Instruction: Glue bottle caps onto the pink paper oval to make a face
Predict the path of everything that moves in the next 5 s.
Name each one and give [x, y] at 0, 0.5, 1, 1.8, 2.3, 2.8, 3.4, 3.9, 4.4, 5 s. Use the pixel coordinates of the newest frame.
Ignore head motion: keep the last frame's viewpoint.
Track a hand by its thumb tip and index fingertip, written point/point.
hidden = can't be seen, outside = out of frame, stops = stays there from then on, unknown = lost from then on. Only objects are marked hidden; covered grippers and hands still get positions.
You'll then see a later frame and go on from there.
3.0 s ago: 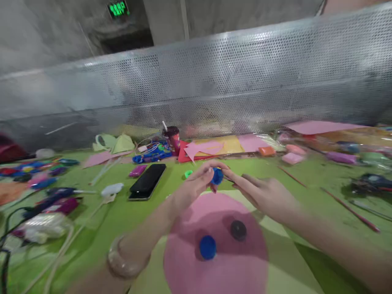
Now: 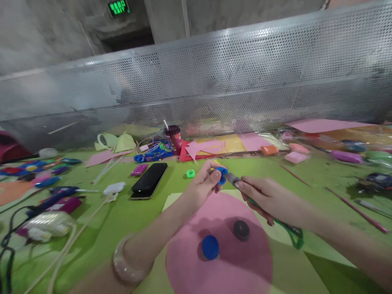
green utility knife: [265, 209] [264, 212] [263, 211] [264, 213] [266, 215] [264, 215] [267, 218] [266, 220] [267, 223] [267, 224]
left hand: [222, 170]/[223, 172] [224, 169]/[221, 172] [225, 169]/[223, 173] [221, 166]/[224, 171] [219, 163]/[225, 170] [223, 167]/[225, 170] [219, 166]/[225, 168] [220, 163]/[224, 169] stops
right hand: [234, 183]/[249, 199] [232, 183]/[248, 201] [234, 182]/[246, 198] [234, 185]/[246, 203] [236, 183]/[248, 202] [233, 183]/[245, 202] [234, 183]/[244, 203] [233, 182]/[241, 202] [234, 179]/[243, 200] [235, 177]/[241, 199]

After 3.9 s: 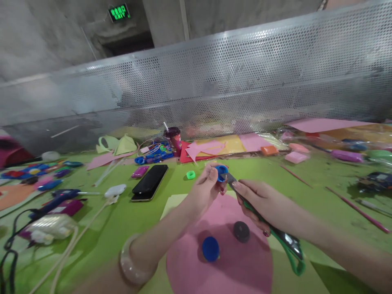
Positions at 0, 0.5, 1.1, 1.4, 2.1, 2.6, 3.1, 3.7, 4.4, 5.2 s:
blue bottle cap: [221, 174] [221, 175] [222, 174] [225, 175] [222, 176] [223, 177] [223, 178] [224, 179] [216, 181] [218, 185]
green utility knife: [265, 220] [267, 224] [266, 224] [269, 222] [275, 221] [274, 220] [272, 219] [271, 219] [246, 201] [230, 190]
left hand: [219, 164]/[223, 170] [217, 163]/[223, 178] [216, 164]/[226, 178] [226, 174]/[227, 176] [227, 177]/[228, 174] [230, 181]/[229, 180] [233, 183]/[232, 182] [234, 185]/[232, 183] [221, 190]/[221, 180] [217, 189]/[223, 178]
right hand: [232, 182]/[241, 203] [233, 180]/[242, 200] [234, 178]/[240, 199] [235, 175]/[244, 197] [236, 179]/[246, 200] stops

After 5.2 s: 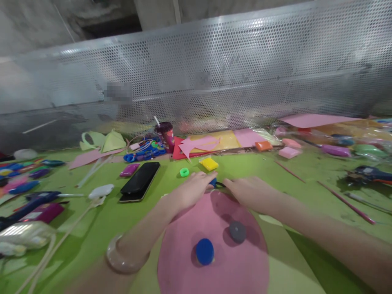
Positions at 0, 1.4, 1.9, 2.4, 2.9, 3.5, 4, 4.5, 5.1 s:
green utility knife: [225, 186] [225, 186] [247, 172] [239, 181] [229, 180] [223, 180] [220, 179] [220, 179] [226, 181]
left hand: [212, 186]/[219, 175] [212, 185]/[216, 181] [216, 185]/[219, 173] [214, 191]/[220, 183] [211, 186]/[221, 177] [206, 185]/[220, 181] [207, 185]/[217, 178] [205, 184]/[217, 179] [205, 183]/[216, 179]
right hand: [234, 189]/[233, 193] [235, 191]/[232, 194] [239, 172]/[235, 176] [236, 180]/[233, 184] [232, 179]/[230, 182] [227, 181]/[227, 184] [226, 182]/[223, 184] [227, 184]/[224, 185] [228, 182]/[229, 185]

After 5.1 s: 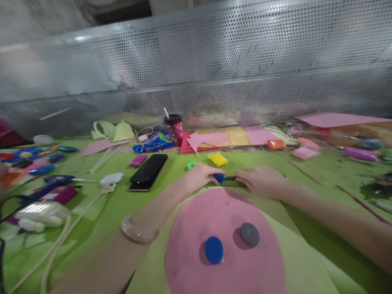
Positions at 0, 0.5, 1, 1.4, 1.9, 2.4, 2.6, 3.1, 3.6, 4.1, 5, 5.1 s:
green utility knife: [235, 178] [232, 177] [231, 176] [233, 177] [231, 174] [230, 174] [229, 175] [231, 173] [229, 173] [229, 172] [234, 178] [238, 179]
left hand: [213, 178]/[225, 176] [215, 179]/[224, 174] [215, 179]/[222, 174] [215, 182]/[223, 175] [217, 183]/[225, 173] [215, 181]/[223, 173] [213, 180]/[222, 173] [212, 179]/[220, 171] [213, 179]/[222, 171] [214, 178]/[222, 171] [213, 177]/[219, 170] [214, 177]/[218, 170]
right hand: [237, 179]/[238, 182] [234, 177]/[237, 180] [234, 177]/[237, 180] [237, 180]/[238, 181] [240, 178]/[235, 178] [239, 178]/[234, 178] [238, 179]/[234, 179] [233, 175]/[232, 175] [237, 175]/[231, 175] [237, 177]/[232, 176] [238, 179]/[237, 181] [241, 178]/[242, 183]

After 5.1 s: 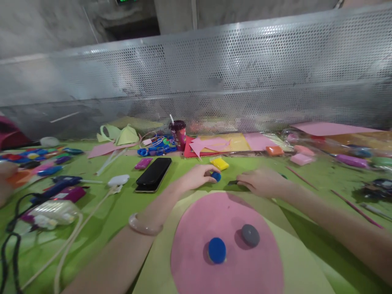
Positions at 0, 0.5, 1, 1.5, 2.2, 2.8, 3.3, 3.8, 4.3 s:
blue bottle cap: [216, 176] [216, 178] [218, 179] [218, 179] [218, 179] [217, 179] [218, 176] [226, 182] [206, 173]
green utility knife: [239, 183] [294, 195] [256, 172] [236, 174] [234, 175] [242, 175] [252, 173] [270, 178] [270, 178]
left hand: [216, 180]/[220, 174] [219, 182]/[222, 176] [221, 186]/[222, 178] [220, 187]/[220, 177] [222, 185]/[219, 178] [219, 184]/[218, 178] [221, 184]/[219, 175] [230, 189]/[226, 179] [210, 180]/[211, 174]
right hand: [241, 182]/[242, 186] [293, 190]/[310, 199] [258, 172]/[259, 177] [232, 176]/[237, 178] [231, 176]/[236, 177] [233, 174]/[236, 179] [244, 169]/[243, 169] [233, 178]/[235, 189] unknown

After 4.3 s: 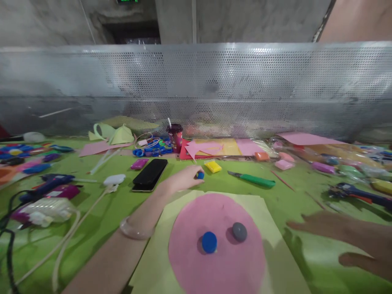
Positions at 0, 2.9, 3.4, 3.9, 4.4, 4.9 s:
yellow sheet with pink paper oval: [217, 243] [246, 163] [241, 188] [276, 235] [222, 238] [220, 236]
left hand: [204, 181]/[205, 176] [189, 154]/[178, 114] [209, 192]/[208, 196] [203, 253]/[208, 216] [189, 178]/[195, 175] [197, 179]/[209, 170]

